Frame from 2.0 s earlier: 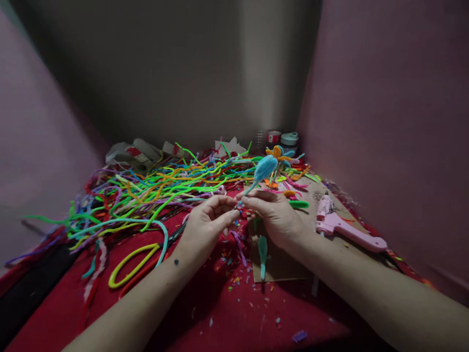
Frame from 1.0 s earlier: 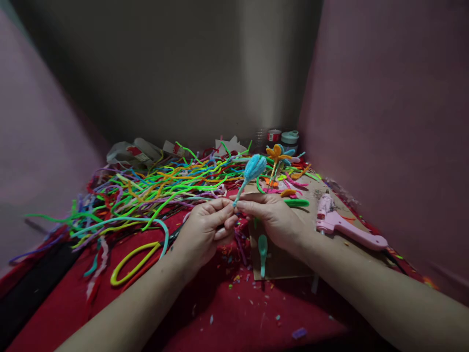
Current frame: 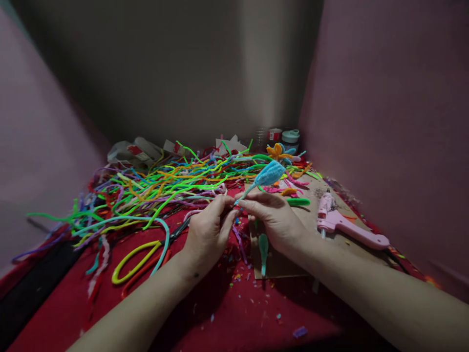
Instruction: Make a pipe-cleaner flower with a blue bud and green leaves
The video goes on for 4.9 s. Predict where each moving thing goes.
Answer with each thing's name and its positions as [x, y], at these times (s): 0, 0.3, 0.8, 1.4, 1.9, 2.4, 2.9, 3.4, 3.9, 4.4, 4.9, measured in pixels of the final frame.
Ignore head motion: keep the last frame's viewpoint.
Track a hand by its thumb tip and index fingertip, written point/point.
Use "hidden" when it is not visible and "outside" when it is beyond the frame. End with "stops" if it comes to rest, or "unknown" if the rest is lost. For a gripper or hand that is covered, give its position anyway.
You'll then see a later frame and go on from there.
blue pipe-cleaner bud on stem: [267, 176] [267, 176] [257, 166] [255, 170] [259, 170] [264, 174] [261, 170] [260, 169] [315, 117] [356, 89] [348, 98]
green pipe-cleaner leaf: [297, 201] [297, 201] [297, 201] [297, 201] [297, 201] [297, 201] [297, 201] [297, 201] [297, 201] [297, 201] [283, 185]
yellow tape roll: hidden hidden hidden hidden [252, 216] hidden hidden hidden [278, 174] [304, 155] [302, 159]
left hand: [238, 212]/[240, 207] [234, 208]/[237, 211] [239, 204]/[236, 212] [238, 203]/[240, 216] [239, 213]/[238, 203] [234, 208]/[234, 213] [236, 206]/[232, 211] [239, 208]/[239, 218] [238, 202]/[241, 206] [273, 208]/[272, 211] [272, 198]/[268, 201]
right hand: [241, 202]/[246, 199] [239, 205]/[243, 203] [239, 203]/[239, 198] [240, 206]/[239, 204] [241, 203]/[242, 200] [237, 203]/[237, 204] [239, 205]/[239, 201] [239, 208]/[238, 205] [277, 164]/[273, 161] [307, 142]/[301, 136] [304, 147]/[298, 141]

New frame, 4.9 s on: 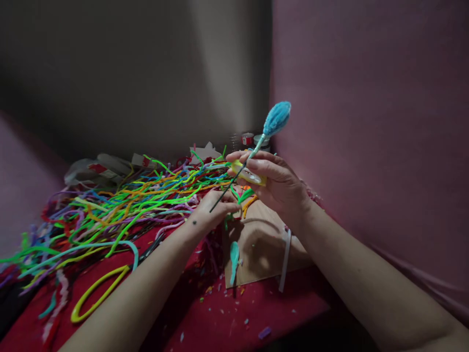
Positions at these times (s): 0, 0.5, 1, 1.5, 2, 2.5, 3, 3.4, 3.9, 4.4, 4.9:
blue pipe-cleaner bud on stem: [275, 121] [239, 155] [221, 175] [216, 180] [215, 181] [217, 179] [217, 178] [217, 176] [216, 174] [217, 171] [225, 181]
green pipe-cleaner leaf: [245, 196] [185, 178] [189, 188] [196, 197] [194, 198] [193, 199] [190, 199] [189, 199] [186, 199] [191, 205] [193, 223]
yellow tape roll: [247, 176] [231, 200] hidden hidden hidden hidden hidden hidden hidden hidden hidden
left hand: [240, 207]/[237, 211] [203, 202]/[200, 200] [202, 214]/[204, 217] [210, 220]/[213, 223] [209, 216]/[208, 223] [209, 218]/[211, 228] [214, 224]/[218, 222] [211, 221]/[218, 220] [209, 217]/[210, 228] [209, 223]/[203, 232] [208, 235]/[209, 244]
right hand: [248, 165]/[241, 160] [225, 192]/[220, 188] [212, 212]/[209, 209] [209, 220]/[206, 215] [206, 220]/[211, 219] [208, 215]/[206, 219] [207, 215]/[202, 217] [204, 217]/[203, 215] [203, 220]/[204, 215] [209, 219]/[200, 212] [210, 229]/[200, 222]

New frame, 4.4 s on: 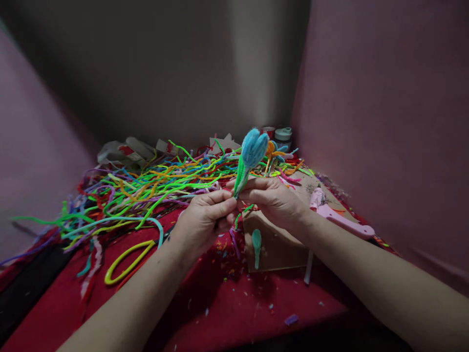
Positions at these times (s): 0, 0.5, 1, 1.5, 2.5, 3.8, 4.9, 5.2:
blue pipe-cleaner bud on stem: [253, 151] [262, 160] [257, 154] [260, 159] [264, 153] [261, 145] [262, 145] [268, 145]
green pipe-cleaner leaf: [241, 172] [248, 187] [255, 177] [261, 177] [252, 171] [261, 161] [253, 166] [259, 163]
left hand: [241, 202]/[234, 210] [243, 211]/[241, 222] [241, 201]/[239, 209] [232, 202]/[234, 205] [242, 206]/[242, 204] [244, 209]/[244, 205] [238, 205]/[235, 214] [238, 205]/[238, 204]
right hand: [242, 198]/[233, 190] [244, 207]/[234, 199] [239, 197]/[234, 191] [236, 194]/[235, 193] [241, 191]/[237, 189] [244, 184]/[242, 179] [241, 192]/[246, 186] [244, 186]/[247, 185]

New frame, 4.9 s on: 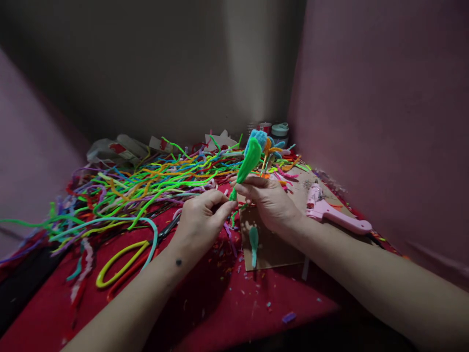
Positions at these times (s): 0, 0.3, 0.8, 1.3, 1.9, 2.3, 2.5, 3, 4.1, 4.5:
blue pipe-cleaner bud on stem: [258, 140] [264, 140] [267, 141] [267, 143] [263, 145] [265, 146] [266, 145] [252, 146] [258, 150] [257, 152]
green pipe-cleaner leaf: [249, 162] [255, 159] [256, 158] [256, 160] [251, 164] [252, 164] [254, 161] [245, 167] [240, 159] [237, 159]
left hand: [234, 203]/[231, 212] [234, 203]/[234, 202] [238, 202]/[234, 200] [234, 199]/[230, 195] [232, 202]/[230, 213] [234, 204]/[231, 213] [228, 197]/[225, 208] [240, 205]/[240, 208] [233, 197]/[230, 204] [235, 199]/[234, 206]
right hand: [237, 189]/[242, 183] [239, 183]/[243, 182] [241, 179]/[239, 178] [239, 179]/[238, 179] [237, 187]/[243, 185] [237, 188]/[243, 186] [238, 185]/[244, 184] [234, 191]/[234, 193] stops

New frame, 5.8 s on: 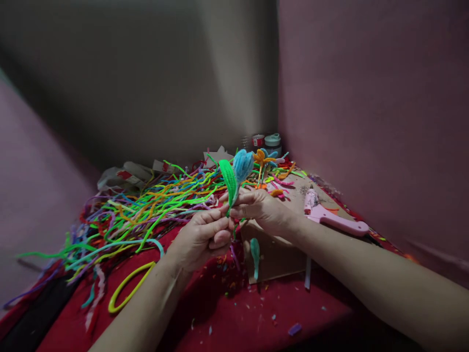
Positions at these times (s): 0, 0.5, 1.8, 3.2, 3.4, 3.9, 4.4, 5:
blue pipe-cleaner bud on stem: [242, 166] [245, 168] [233, 162] [243, 167] [242, 165] [241, 164] [243, 163] [247, 167]
green pipe-cleaner leaf: [230, 180] [235, 180] [231, 186] [248, 183] [247, 181] [250, 177] [250, 178] [246, 182]
right hand: [230, 214]/[227, 214] [229, 207]/[233, 212] [230, 209]/[219, 205] [226, 205]/[223, 210] [226, 205]/[225, 213] [230, 206]/[223, 206] [230, 210]/[229, 213] [227, 203]/[224, 211]

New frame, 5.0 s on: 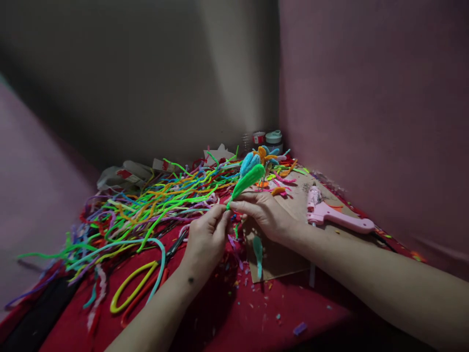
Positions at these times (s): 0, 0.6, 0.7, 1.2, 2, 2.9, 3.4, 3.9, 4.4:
blue pipe-cleaner bud on stem: [248, 164] [243, 158] [242, 158] [239, 157] [235, 159] [232, 156] [237, 158] stops
green pipe-cleaner leaf: [248, 180] [228, 168] [226, 168] [223, 172] [225, 175] [230, 182] [235, 183] [243, 176] [248, 173]
right hand: [229, 201]/[225, 210] [231, 202]/[226, 207] [232, 205]/[225, 205] [233, 211]/[233, 208] [229, 206]/[231, 211] [233, 210]/[225, 206] [232, 203]/[226, 202] stops

